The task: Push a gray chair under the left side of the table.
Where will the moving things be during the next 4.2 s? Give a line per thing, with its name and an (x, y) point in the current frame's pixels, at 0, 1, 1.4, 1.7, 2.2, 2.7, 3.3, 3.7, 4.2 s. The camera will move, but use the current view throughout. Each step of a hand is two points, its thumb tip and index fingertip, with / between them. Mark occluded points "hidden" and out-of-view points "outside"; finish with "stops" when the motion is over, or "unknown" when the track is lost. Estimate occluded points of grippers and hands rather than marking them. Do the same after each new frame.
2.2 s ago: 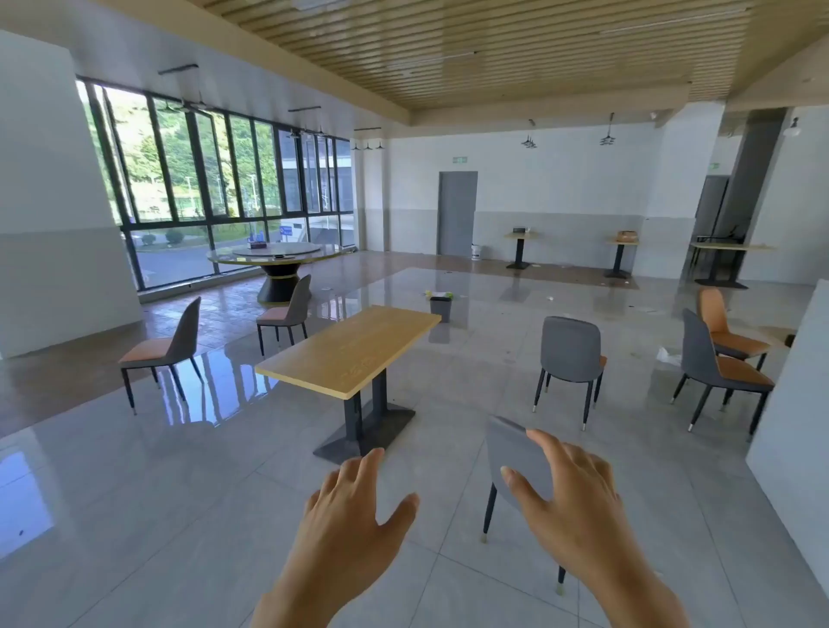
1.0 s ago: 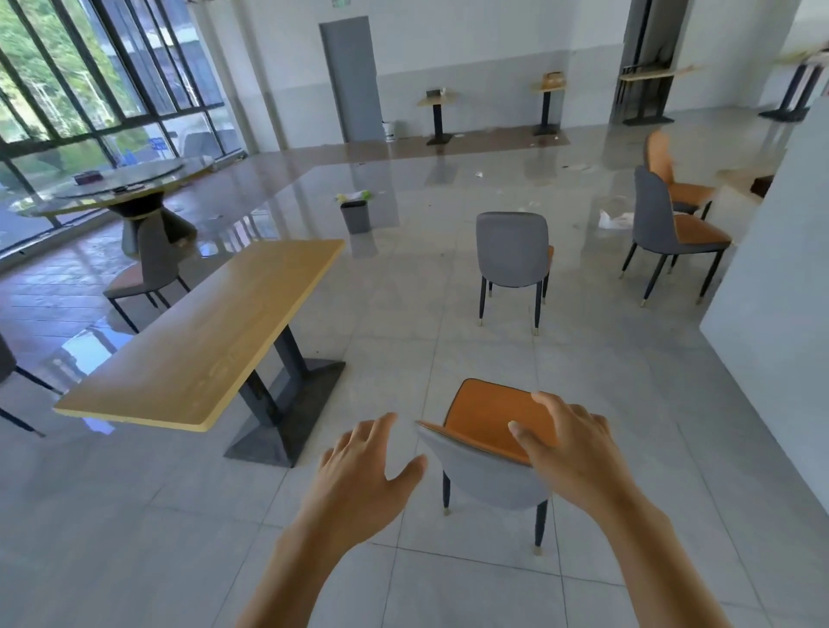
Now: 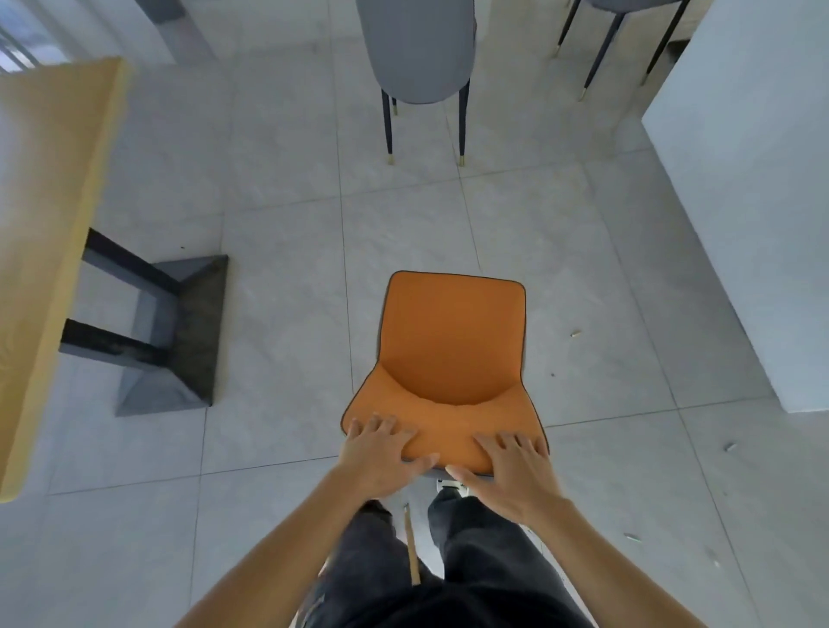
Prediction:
gray chair with orange seat: (448, 375) (420, 365) (364, 367) (316, 371) (253, 379) (229, 379) (228, 381) (202, 381) (202, 381)
left hand: (438, 452)/(416, 422) (401, 431)/(381, 415) (319, 423)/(307, 420) (229, 425)/(225, 430) (113, 430)/(121, 437) (72, 427)/(82, 435) (60, 430)/(70, 436) (99, 376)/(106, 369) (233, 239)/(236, 233)
right hand: (452, 463)/(474, 441) (410, 436)/(437, 403) (324, 433)/(361, 407) (228, 438)/(278, 420) (107, 447)/(176, 425) (63, 445)/(143, 425) (58, 446)/(138, 430) (110, 324)/(159, 307) (313, 209)/(347, 200)

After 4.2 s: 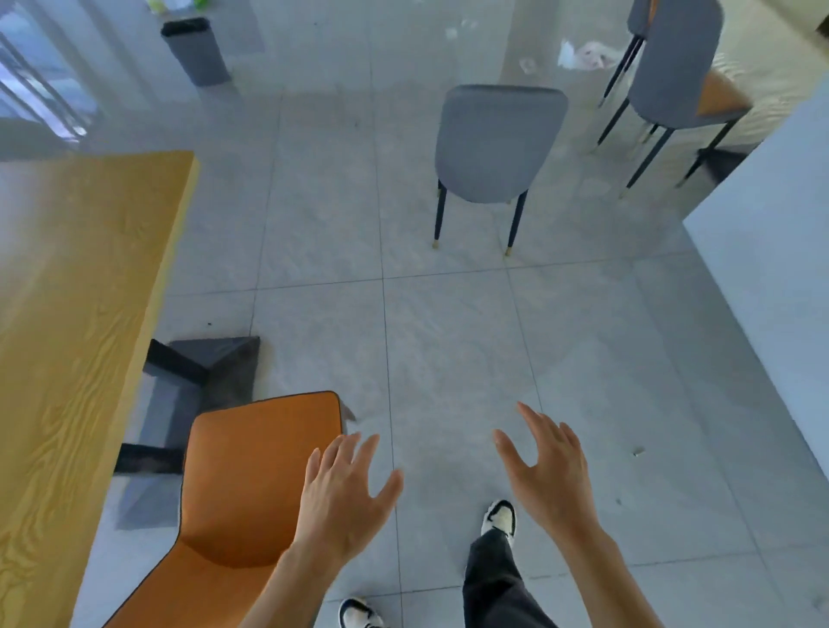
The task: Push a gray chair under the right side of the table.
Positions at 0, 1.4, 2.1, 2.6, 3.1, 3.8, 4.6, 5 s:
gray chair with orange seat: (495, 149) (495, 149) (490, 159) (490, 162) (462, 178) (392, 227) (308, 274) (287, 289)
left hand: (397, 463)/(377, 427) (513, 60)/(486, 72) (517, 67)/(494, 90) (508, 78)/(487, 101) (483, 97)/(468, 114) (396, 153)/(387, 180) (256, 222)/(254, 249) (211, 243)/(200, 261)
right hand: (500, 430)/(521, 401) (559, 68)/(568, 76) (537, 65)/(537, 99) (532, 73)/(543, 97) (509, 92)/(524, 111) (422, 149)/(446, 156) (286, 212)/(315, 225) (239, 227)/(271, 253)

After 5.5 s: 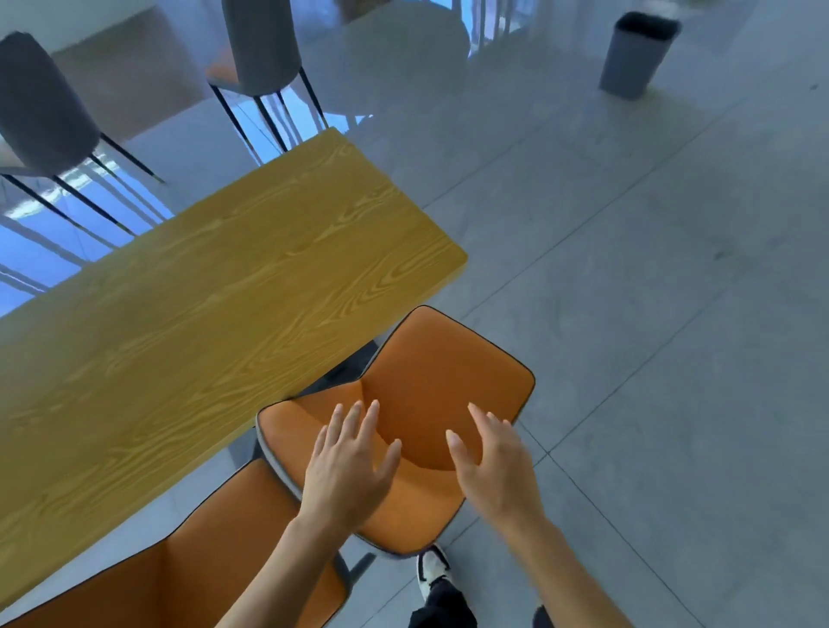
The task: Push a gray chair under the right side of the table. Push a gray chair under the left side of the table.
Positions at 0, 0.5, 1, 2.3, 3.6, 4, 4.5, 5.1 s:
gray chair with ribbed orange backrest: (258, 52) (258, 52) (258, 52) (258, 52) (258, 52) (260, 50) (258, 54) (240, 100)
left hand: (398, 439)/(372, 395) (592, 289)/(543, 256) (610, 120)/(560, 108) outside outside outside outside (221, 2)/(234, 26)
right hand: (450, 432)/(471, 403) (704, 287)/(720, 258) (687, 88)/(689, 77) outside outside outside outside outside

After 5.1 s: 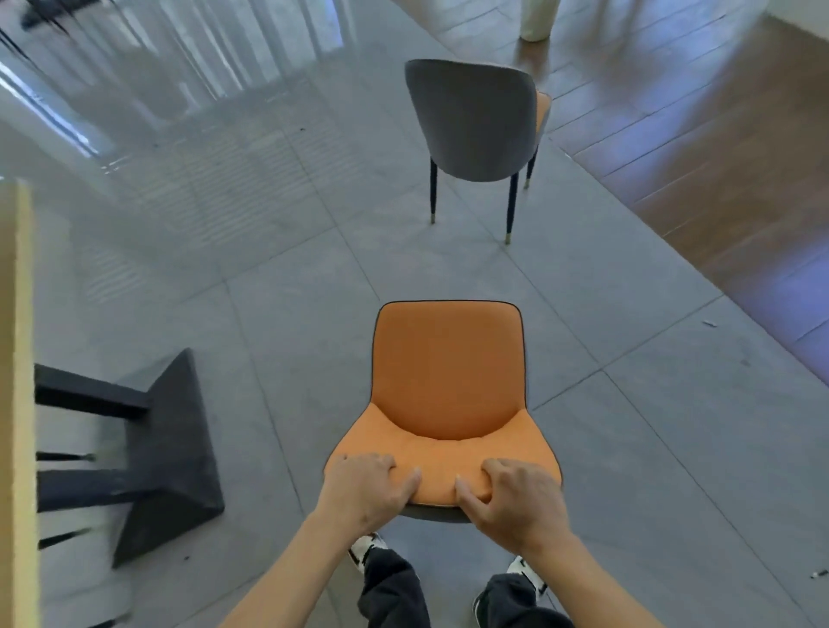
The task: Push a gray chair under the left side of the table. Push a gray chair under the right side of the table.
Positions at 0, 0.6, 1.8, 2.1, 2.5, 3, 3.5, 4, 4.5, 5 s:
gray chair with ribbed orange backrest: (447, 408) (263, 431) (161, 429) stops
left hand: (420, 469)/(389, 484) (157, 508)/(142, 537) (146, 457)/(151, 443) (280, 329)/(268, 312) (419, 193)/(398, 180) (394, 90)/(381, 86) (408, 31)/(397, 36) (448, 4)/(433, 20) (455, 53)/(450, 68) (445, 67)/(436, 86)
right hand: (456, 483)/(495, 502) (182, 508)/(233, 508) (230, 387)/(261, 359) (376, 291)/(403, 268) (525, 179)/(544, 172) (473, 70)/(491, 68) (474, 24)/(491, 27) (482, 4)/(493, 10) (475, 35)/(493, 74) (464, 61)/(481, 93)

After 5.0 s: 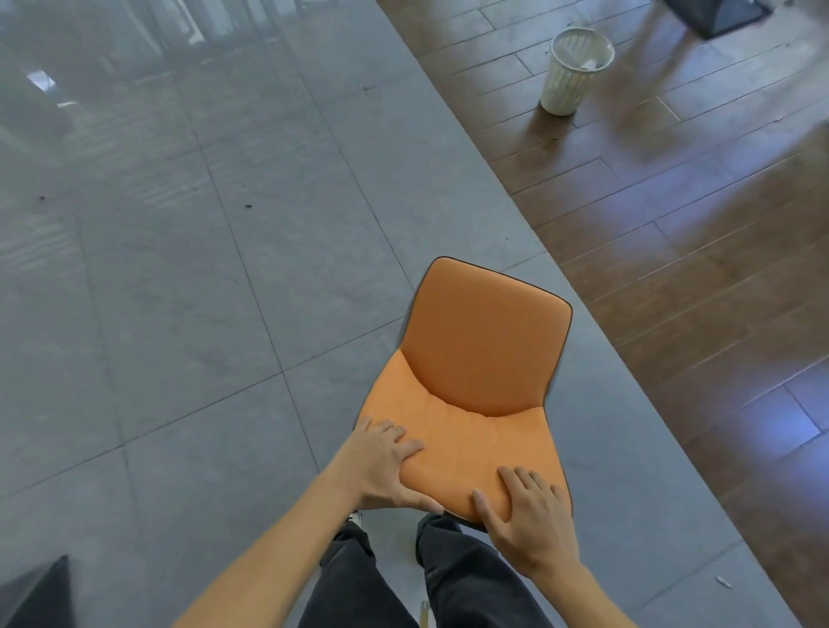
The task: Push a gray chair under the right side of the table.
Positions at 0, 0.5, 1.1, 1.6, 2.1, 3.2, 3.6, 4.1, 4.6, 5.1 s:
gray chair with quilted orange backrest: (473, 391) (411, 393) (266, 439) (118, 509) (10, 563) outside outside stops
left hand: (439, 509)/(422, 439) (366, 528)/(348, 461) (155, 627)/(154, 563) outside outside outside outside outside outside outside
right hand: (475, 486)/(497, 480) (401, 499)/(429, 485) (194, 584)/(252, 542) outside outside outside outside outside outside outside

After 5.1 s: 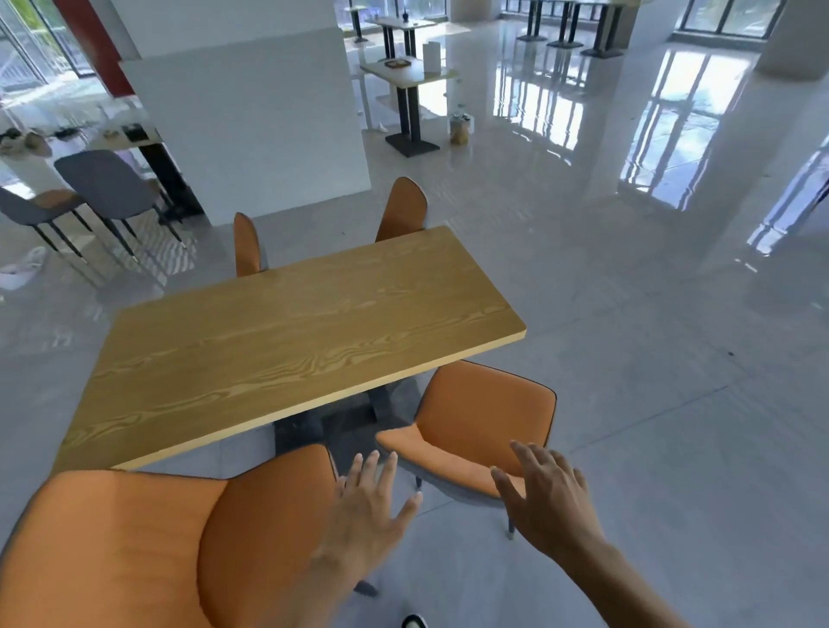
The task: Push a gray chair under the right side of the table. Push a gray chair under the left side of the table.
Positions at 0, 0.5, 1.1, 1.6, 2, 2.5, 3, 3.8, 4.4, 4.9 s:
gray chair with quilted orange backrest: (473, 430) (473, 430) (478, 455) (496, 487) (508, 512) (490, 515) (461, 492) (474, 459) stops
left hand: (418, 491)/(392, 447) (413, 452)/(406, 437) (434, 455)/(428, 455) (468, 518)/(452, 511) (507, 563)/(481, 555) (500, 560)/(475, 561) (461, 528)/(442, 530) (268, 620)/(235, 594) outside outside
right hand: (494, 466)/(512, 440) (453, 461)/(467, 470) (473, 473)/(490, 494) (516, 535)/(540, 553) (565, 578)/(578, 576) (558, 556)/(585, 561) (515, 511)/(542, 519) (341, 527)/(364, 487) outside/(64, 587) (4, 505)/(62, 478)

